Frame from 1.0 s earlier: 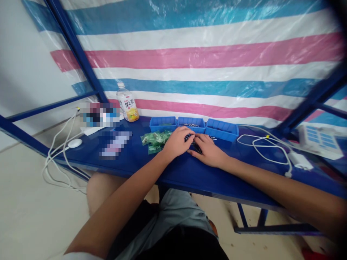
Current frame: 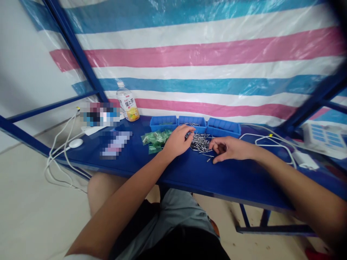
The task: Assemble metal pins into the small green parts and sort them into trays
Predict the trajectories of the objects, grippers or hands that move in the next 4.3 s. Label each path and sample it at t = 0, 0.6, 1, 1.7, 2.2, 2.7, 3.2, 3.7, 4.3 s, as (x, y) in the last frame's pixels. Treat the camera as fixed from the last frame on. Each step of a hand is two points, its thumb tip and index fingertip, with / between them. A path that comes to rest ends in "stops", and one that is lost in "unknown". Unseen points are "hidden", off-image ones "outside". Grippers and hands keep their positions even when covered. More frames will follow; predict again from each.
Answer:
thin metal pin: hidden hidden hidden (200, 134) (200, 137) (201, 139) (203, 136) (204, 137) (204, 123)
left hand: (193, 133)/(197, 131) (194, 136)/(198, 134) (195, 136)/(199, 133) (198, 135)/(202, 132) (199, 139)/(201, 134) (202, 137)/(202, 128) (204, 138)/(205, 136) (205, 141)/(208, 140) (200, 139)/(202, 138)
right hand: (215, 162)/(211, 151) (200, 149)/(197, 145) (206, 139)/(201, 137) (205, 140)/(202, 138) (204, 141)/(202, 139) (202, 143)/(202, 142) (204, 140)/(203, 143) (204, 142)/(202, 143) (208, 126)/(205, 130)

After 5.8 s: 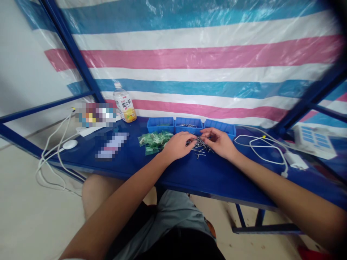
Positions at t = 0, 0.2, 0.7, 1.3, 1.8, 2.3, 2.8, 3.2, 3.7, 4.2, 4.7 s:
right hand: (201, 138)/(201, 133) (201, 140)/(201, 131) (200, 142)/(199, 134) (201, 140)/(200, 137) (198, 145)/(199, 140) (200, 141)/(198, 145) (201, 143)/(198, 143) (201, 143)/(197, 145) (200, 144)/(197, 148) (201, 142)/(198, 142) (200, 144)/(198, 147)

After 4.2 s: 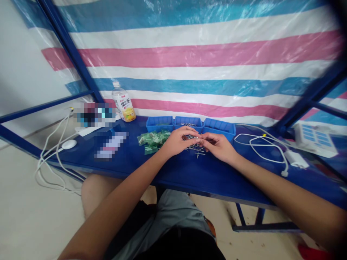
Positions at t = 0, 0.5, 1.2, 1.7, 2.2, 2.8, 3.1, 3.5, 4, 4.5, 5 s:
pile of metal pins: (196, 147) (196, 147) (196, 147) (192, 142) (198, 141) (193, 139) (192, 140) (198, 144) stops
thin metal pin: (200, 137) (201, 138) (200, 123) hidden hidden hidden hidden hidden hidden hidden hidden
left hand: (200, 140)/(201, 139) (200, 143)/(201, 140) (194, 140)/(198, 137) (184, 132)/(191, 132) (182, 131)/(188, 130) (183, 132)/(188, 131) (184, 134)/(190, 132) (189, 135)/(194, 134) (193, 137)/(195, 133) (193, 137)/(197, 135) (191, 139)/(192, 139)
right hand: (201, 142)/(197, 141) (200, 143)/(197, 146) (201, 128)/(199, 133) (192, 151)/(186, 148) (185, 169)/(173, 162) (192, 152)/(185, 152) (193, 149)/(189, 151) (197, 140)/(197, 139) (200, 136)/(201, 134) (199, 139)/(200, 137) (197, 141)/(196, 139)

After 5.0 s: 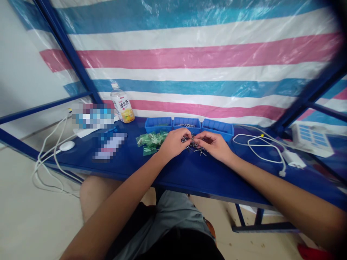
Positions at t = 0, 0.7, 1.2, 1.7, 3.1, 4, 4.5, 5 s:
left hand: (190, 140)/(191, 139) (193, 137)/(197, 129) (194, 139)/(200, 135) (191, 134)/(191, 130) (194, 138)/(197, 129) (197, 141)/(199, 139) stops
right hand: (196, 142)/(195, 140) (199, 140)/(195, 129) (199, 138)/(199, 137) (198, 140)/(195, 137) (195, 144)/(193, 144) (196, 142)/(194, 142) (195, 143)/(194, 148) (196, 142)/(195, 147)

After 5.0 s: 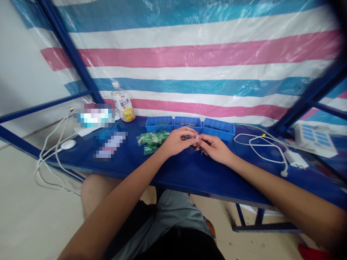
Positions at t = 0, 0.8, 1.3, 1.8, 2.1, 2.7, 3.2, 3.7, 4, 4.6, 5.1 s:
left hand: (198, 140)/(199, 138) (187, 137)/(193, 137) (187, 137)/(194, 138) (191, 138)/(198, 131) (193, 139)/(200, 134) (193, 136)/(192, 132) (194, 139)/(196, 138) (195, 137)/(202, 131) (194, 136)/(197, 131) (194, 140)/(196, 137) (196, 139)/(198, 131)
right hand: (197, 141)/(196, 146) (194, 143)/(194, 141) (196, 144)/(193, 144) (199, 138)/(196, 137) (199, 141)/(196, 140) (198, 141)/(197, 140) (199, 140)/(197, 137) (200, 138)/(200, 137) (196, 142)/(196, 139) (198, 140)/(197, 138) (196, 143)/(195, 144)

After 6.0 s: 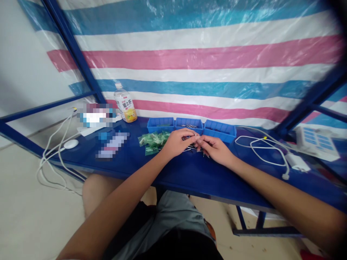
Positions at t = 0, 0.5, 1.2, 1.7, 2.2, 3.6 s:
left hand: (198, 138)/(199, 141) (198, 139)/(201, 139) (191, 138)/(194, 136) (190, 135)/(193, 134) (192, 135)/(196, 132) (195, 140)/(194, 139)
right hand: (199, 141)/(197, 147) (199, 141)/(197, 147) (198, 133)/(197, 138) (193, 152)/(187, 152) (199, 141)/(197, 139) (200, 139)/(201, 130)

